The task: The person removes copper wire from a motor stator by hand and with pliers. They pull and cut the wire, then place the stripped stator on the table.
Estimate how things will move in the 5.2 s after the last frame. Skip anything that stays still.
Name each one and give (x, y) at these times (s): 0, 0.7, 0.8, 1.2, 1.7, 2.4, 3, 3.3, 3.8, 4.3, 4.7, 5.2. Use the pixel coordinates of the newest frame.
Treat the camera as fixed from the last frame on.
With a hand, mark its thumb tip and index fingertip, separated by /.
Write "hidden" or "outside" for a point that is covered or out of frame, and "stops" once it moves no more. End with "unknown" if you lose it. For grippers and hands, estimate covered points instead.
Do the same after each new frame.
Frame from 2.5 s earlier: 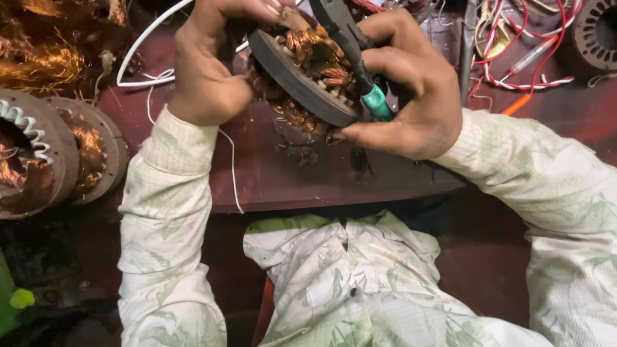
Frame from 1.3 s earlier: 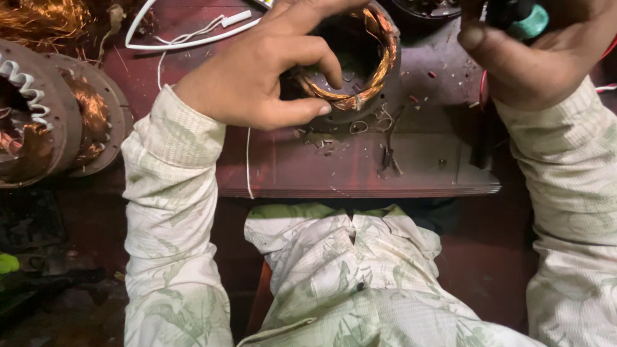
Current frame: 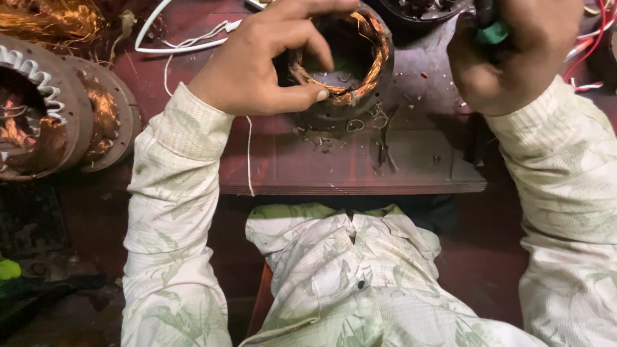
motor stator with copper windings: (340, 58) (351, 59) (353, 59) (351, 55) (344, 53) (352, 56) (255, 22) (327, 59) (341, 70) (323, 43) (319, 36) (317, 38)
cutting pliers with green and black handles: (489, 21) (432, 58) (436, 67) (431, 65) (426, 79) (475, 49) (482, 38) (469, 45) (488, 43) (468, 41) (462, 41) (431, 61)
left hand: (325, 93)/(328, 67) (361, 120)/(346, 89) (362, 122)/(345, 91) (346, 126)/(353, 69) (329, 113)/outside (361, 121)/(349, 84) outside (261, 35)/(303, 27) (298, 41)/(333, 28) outside/(291, 11) (329, 30)/outside (311, 25)/outside
right hand: (497, 37)/(498, 30) (454, 70)/(439, 47) (451, 71)/(439, 48) (457, 74)/(440, 57) (441, 92)/(445, 78) (482, 77)/(466, 35) (487, 77)/(479, 39) (468, 75)/(453, 40) (486, 79)/(489, 44) (476, 78)/(473, 36) (467, 85)/(471, 46) (456, 72)/(422, 39)

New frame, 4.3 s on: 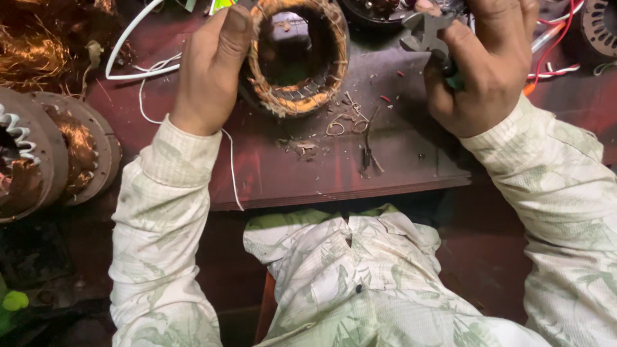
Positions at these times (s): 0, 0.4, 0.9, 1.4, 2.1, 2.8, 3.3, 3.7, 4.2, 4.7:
motor stator with copper windings: (292, 53) (284, 49) (284, 50) (308, 62) (307, 60) (304, 56) (301, 59) (305, 55) stops
cutting pliers with green and black handles: (439, 37) (433, 37) (403, 60) (429, 21) (410, 72) (412, 55) (412, 47) (403, 53) (396, 55) (388, 76)
left hand: (246, 11)/(258, 23) (292, 42)/outside (276, 37)/outside (298, 52)/outside (332, 128)/(333, 115) (304, 115)/(305, 107) (331, 117)/(323, 101) (326, 101)/(322, 100) (330, 103)/(321, 96) (330, 106)/(318, 99)
right hand: (452, 73)/(442, 32) (444, 80)/(441, 42) (430, 69)/(391, 40) (454, 32)/outside (410, 62)/(432, 58) (426, 67)/(420, 41) (437, 61)/(413, 26) (432, 68)/(414, 37) (422, 76)/(409, 53) (428, 86)/(423, 67)

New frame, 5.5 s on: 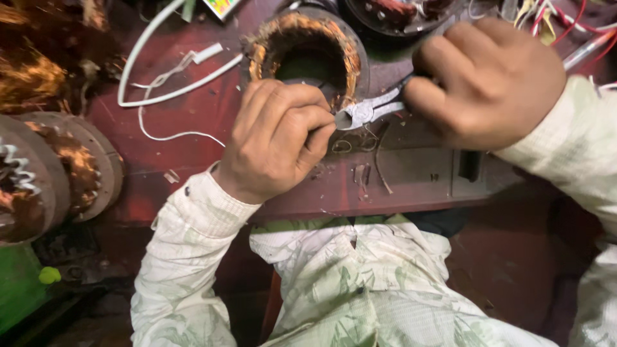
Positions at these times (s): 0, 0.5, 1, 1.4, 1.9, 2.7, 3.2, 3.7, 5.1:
cutting pliers with green and black handles: (400, 96) (422, 82) (433, 73) (419, 67) (408, 97) (407, 97) (408, 14) (421, 17) (444, 26)
left hand: (335, 122)/(322, 115) (345, 184)/(326, 167) (326, 124)/(326, 115) (327, 117)/(315, 116) (328, 118)/(317, 115) (328, 118)/(315, 116) (332, 137)/(321, 117) (309, 122)/(320, 91) (314, 144)/(307, 117)
right hand: (431, 100)/(435, 85) (438, 91)/(453, 68) (453, 87)/(467, 61) (456, 60)/(455, 57) (437, 92)/(450, 87) (447, 107)/(443, 91) (480, 49)/(443, 13) (475, 49)/(445, 20) (434, 39)/(448, 9)

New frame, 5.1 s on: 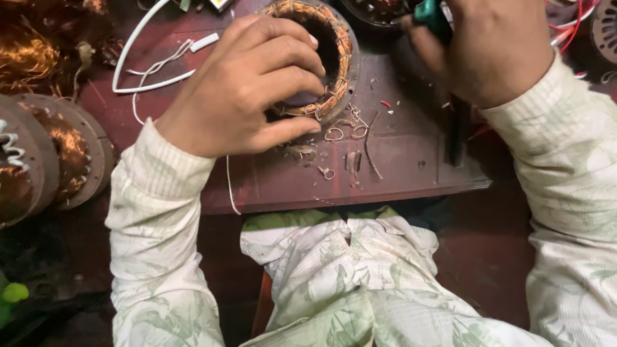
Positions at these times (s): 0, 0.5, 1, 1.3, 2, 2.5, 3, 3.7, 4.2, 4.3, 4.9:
motor stator with copper windings: (307, 60) (295, 70) (297, 51) (309, 48) (315, 49) (315, 52) (311, 47) stops
cutting pliers with green and black handles: (434, 15) outside stops
left hand: (311, 127)/(305, 96) (313, 152)/(318, 80) (305, 142)/(281, 102) (313, 126)/(286, 93) (311, 125)/(298, 74) (314, 119)/(317, 79) (301, 104)/(311, 64) (312, 113)/(325, 27) (312, 111)/(323, 41) (308, 96)/(325, 45) (313, 114)/(379, 99)
right hand: (423, 30)/(437, 1) (351, 92)/(366, 61) (332, 109)/(324, 96) (336, 143)/(342, 132) (337, 118)/(323, 93) (350, 170)/(345, 160) (346, 120)/(327, 106) (343, 117)/(319, 104) (335, 109)/(324, 86) (339, 108)/(328, 77) (344, 102)/(334, 58)

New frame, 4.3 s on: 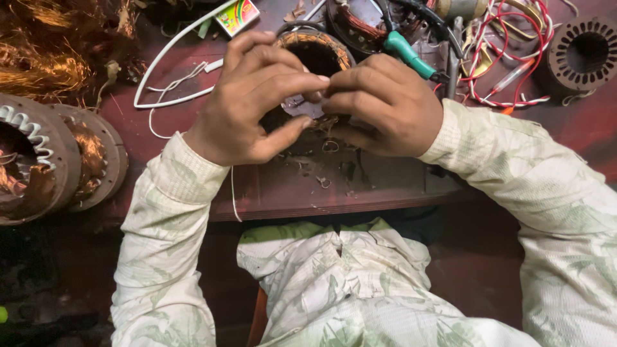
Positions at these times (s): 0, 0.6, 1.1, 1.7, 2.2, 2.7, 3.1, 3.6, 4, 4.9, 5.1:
left hand: (309, 118)/(327, 75) (315, 132)/(373, 118) (318, 110)/(313, 92) (305, 141)/(306, 115) (310, 138)/(305, 122) (304, 129)/(302, 118) (297, 128)/(295, 128) (308, 137)/(309, 124) (283, 168)/(272, 174) (267, 114)/(254, 105) (289, 120)/(290, 111)
right hand: (336, 130)/(327, 102) (341, 124)/(333, 86) (334, 137)/(329, 88) (345, 134)/(350, 127) (358, 163)/(361, 152) (348, 138)/(343, 130) (328, 133)/(338, 109) (328, 133)/(336, 112) (333, 138)/(328, 110) (315, 141)/(313, 120) (316, 141)/(311, 115)

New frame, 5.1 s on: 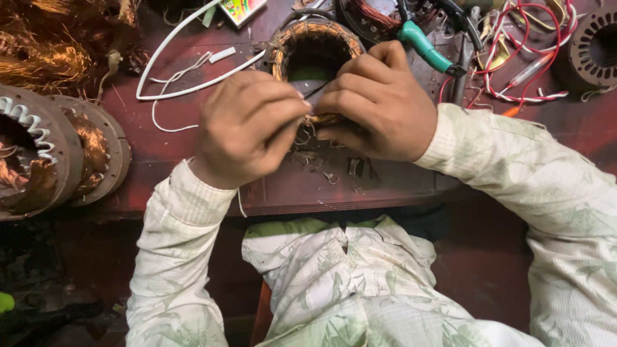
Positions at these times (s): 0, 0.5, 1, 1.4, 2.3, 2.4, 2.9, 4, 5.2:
motor stator with copper windings: (314, 72) (318, 66) (317, 73) (321, 66) (322, 66) (322, 62) (318, 69) (310, 74) (311, 75)
left hand: (299, 111)/(300, 102) (309, 115)/(312, 111) (310, 121)/(310, 114) (311, 125)/(308, 123) (285, 91)/(288, 90) (284, 91)/(288, 90) (307, 120)/(309, 112) (286, 139)/(279, 135) (293, 134)/(295, 118)
right hand: (325, 133)/(322, 106) (337, 127)/(338, 102) (337, 129)/(333, 103) (338, 126)/(338, 98) (328, 140)/(319, 100) (327, 137)/(320, 103) (359, 100)/(369, 83) (325, 138)/(325, 106) (328, 135)/(327, 103)

